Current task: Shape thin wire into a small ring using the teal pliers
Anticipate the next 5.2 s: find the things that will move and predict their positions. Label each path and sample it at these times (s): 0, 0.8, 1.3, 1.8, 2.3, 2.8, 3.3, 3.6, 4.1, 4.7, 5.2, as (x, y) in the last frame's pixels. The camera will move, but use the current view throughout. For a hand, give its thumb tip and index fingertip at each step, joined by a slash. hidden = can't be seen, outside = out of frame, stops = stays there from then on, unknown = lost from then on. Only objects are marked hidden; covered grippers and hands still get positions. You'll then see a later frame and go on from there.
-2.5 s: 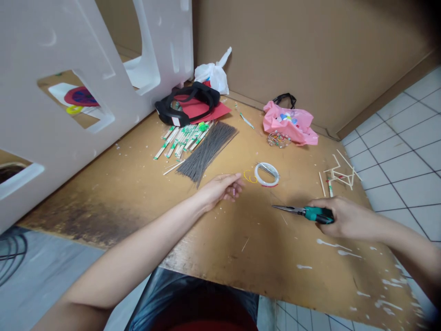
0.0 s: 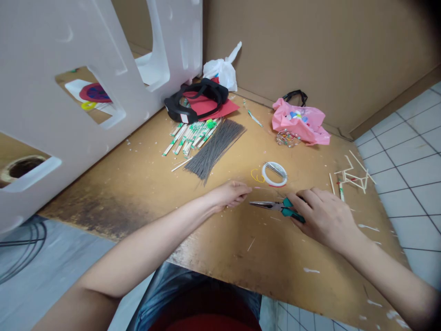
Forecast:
teal-handled needle-nose pliers: (282, 207) (283, 215) (305, 205) (288, 212) (283, 207) stops
thin wire with pink section: (260, 188) (252, 197) (250, 190) (259, 181) (263, 193) (271, 195) (267, 202) (267, 208) stops
left hand: (255, 190)/(242, 194) (258, 192)/(244, 199) (256, 182)/(244, 193) (254, 180)/(241, 188) (259, 193)/(242, 199) (253, 182)/(250, 193) (260, 186)/(253, 180) (259, 190)/(258, 189) (263, 210)/(271, 207) (267, 212)/(272, 213) (265, 207)/(269, 202)
right hand: (292, 209)/(288, 197) (298, 227)/(294, 226) (303, 215)/(302, 199) (291, 219)/(291, 206) (287, 216)/(289, 200) (288, 208)/(283, 202) (285, 210)/(278, 206) (291, 212)/(283, 207) (278, 216)/(271, 218) (279, 218)/(273, 212) (275, 219)/(270, 218)

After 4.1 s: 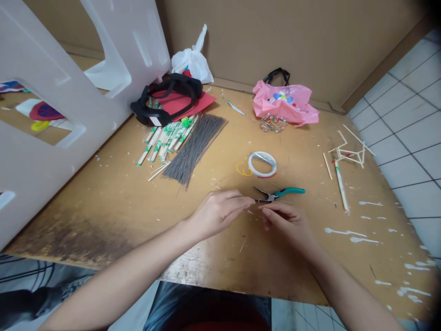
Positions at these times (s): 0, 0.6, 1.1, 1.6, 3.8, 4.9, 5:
thin wire with pink section: (256, 206) (258, 207) (254, 207) (255, 208) (263, 218) (259, 217) (256, 215)
left hand: (246, 208)/(255, 203) (250, 209)/(257, 209) (246, 205)/(251, 198) (246, 205)/(253, 200) outside (262, 214)/(258, 214) (259, 209)/(255, 209)
right hand: (264, 211)/(258, 213) (266, 213)/(258, 207) (261, 215)/(256, 215) (260, 216)/(255, 215) (270, 215)/(268, 216) (263, 219)/(261, 219) (261, 219)/(258, 220)

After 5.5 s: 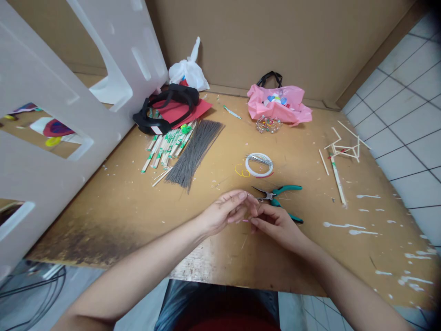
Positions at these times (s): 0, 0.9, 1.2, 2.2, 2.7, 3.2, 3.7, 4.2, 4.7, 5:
teal-handled needle-nose pliers: (273, 196) (274, 200) (292, 201) (291, 207) (291, 206) (289, 204) (283, 200) (282, 201) (282, 200) (291, 201)
thin wire with pink section: (249, 211) (254, 206) (255, 206) (251, 206) (251, 196) (249, 192) (247, 189) stops
left hand: (246, 194)/(257, 203) (244, 197)/(253, 209) (246, 200)/(254, 207) (245, 199)/(252, 205) (239, 189)/(248, 197) (236, 182)/(245, 191) (235, 185)/(246, 188) (238, 189)/(247, 191) (238, 190)/(247, 192) (234, 186)/(243, 193)
right hand: (251, 220)/(250, 224) (286, 208)/(282, 197) (303, 210)/(295, 195) (306, 215)/(305, 206) (305, 214)/(303, 203) (303, 216)/(305, 207) (295, 212)/(299, 203) (294, 212)/(299, 207) (296, 213)/(302, 207) (306, 214)/(310, 207)

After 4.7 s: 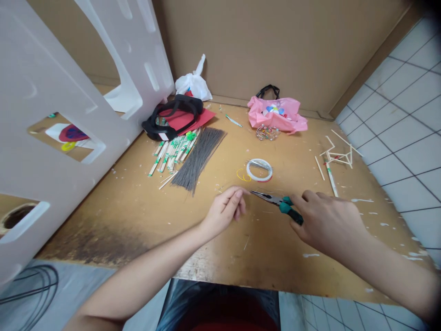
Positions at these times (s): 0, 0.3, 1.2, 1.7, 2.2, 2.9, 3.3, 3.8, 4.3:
teal-handled needle-nose pliers: (281, 202) (290, 203) (283, 201) (277, 196) (283, 193) (280, 197) (285, 199) (280, 199) (279, 195)
thin wire with pink section: (249, 192) (248, 193) (250, 194) (247, 192) (238, 191) (244, 194) (244, 194) (244, 192) (243, 189)
left hand: (242, 191)/(250, 195) (238, 188)/(246, 195) (243, 193)/(252, 196) (241, 189)/(249, 194) (230, 180)/(240, 187) (233, 191)/(244, 196) (233, 188)/(243, 194) (235, 189)/(245, 194) (232, 184)/(243, 190)
right hand: (295, 213)/(300, 209) (304, 214)/(308, 208) (298, 207)/(298, 201) (292, 201)/(297, 199) (298, 201)/(295, 189) (294, 205)/(300, 201) (300, 208)/(305, 202) (294, 206)/(301, 200) (294, 204)/(298, 196)

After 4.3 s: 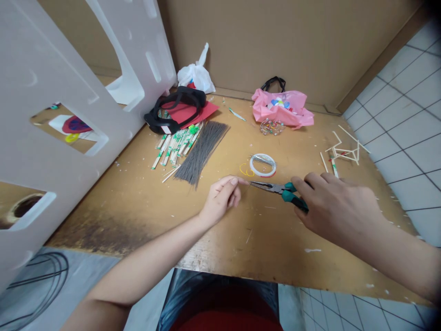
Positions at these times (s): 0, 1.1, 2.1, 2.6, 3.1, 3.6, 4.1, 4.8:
teal-handled needle-nose pliers: (283, 190) (281, 193) (288, 198) (287, 200) (285, 196) (299, 186) (288, 192) (290, 190)
thin wire with pink section: (247, 184) (245, 187) (248, 193) (249, 192) (248, 191) (240, 190) (253, 186) (262, 190)
left hand: (236, 178)/(247, 185) (234, 184)/(244, 189) (240, 193)/(248, 198) (239, 193)/(248, 197) (238, 189)/(246, 193) (227, 176)/(226, 187) (237, 175)/(242, 179) (250, 188)/(256, 197)
right hand: (298, 199)/(303, 192) (295, 200)/(299, 193) (303, 204)/(309, 198) (304, 204)/(308, 200) (303, 202)/(304, 196) (302, 195)/(307, 187) (282, 197)/(282, 185) (272, 192)/(271, 203)

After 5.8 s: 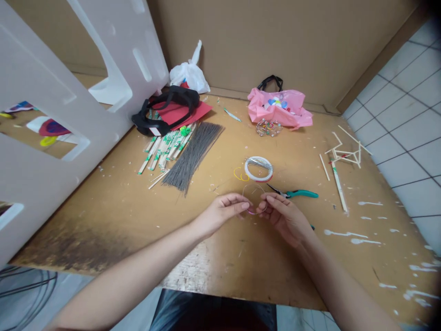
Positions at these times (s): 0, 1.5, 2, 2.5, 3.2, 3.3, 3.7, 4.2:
thin wire with pink section: (253, 197) (247, 210) (252, 194) (252, 195) (248, 190) (252, 194) (256, 200) (255, 197)
left hand: (248, 203)/(252, 205) (243, 199)/(235, 208) (251, 210)/(249, 207) (251, 212)/(249, 207) (249, 205)/(245, 205) (251, 208)/(249, 208) (245, 198)/(246, 198) (244, 197)/(249, 200)
right hand: (268, 198)/(263, 198) (258, 208)/(255, 216) (269, 195)/(264, 195) (268, 197)/(264, 196) (264, 201)/(255, 198) (260, 204)/(253, 203) (264, 200)/(258, 203) (264, 201)/(263, 204)

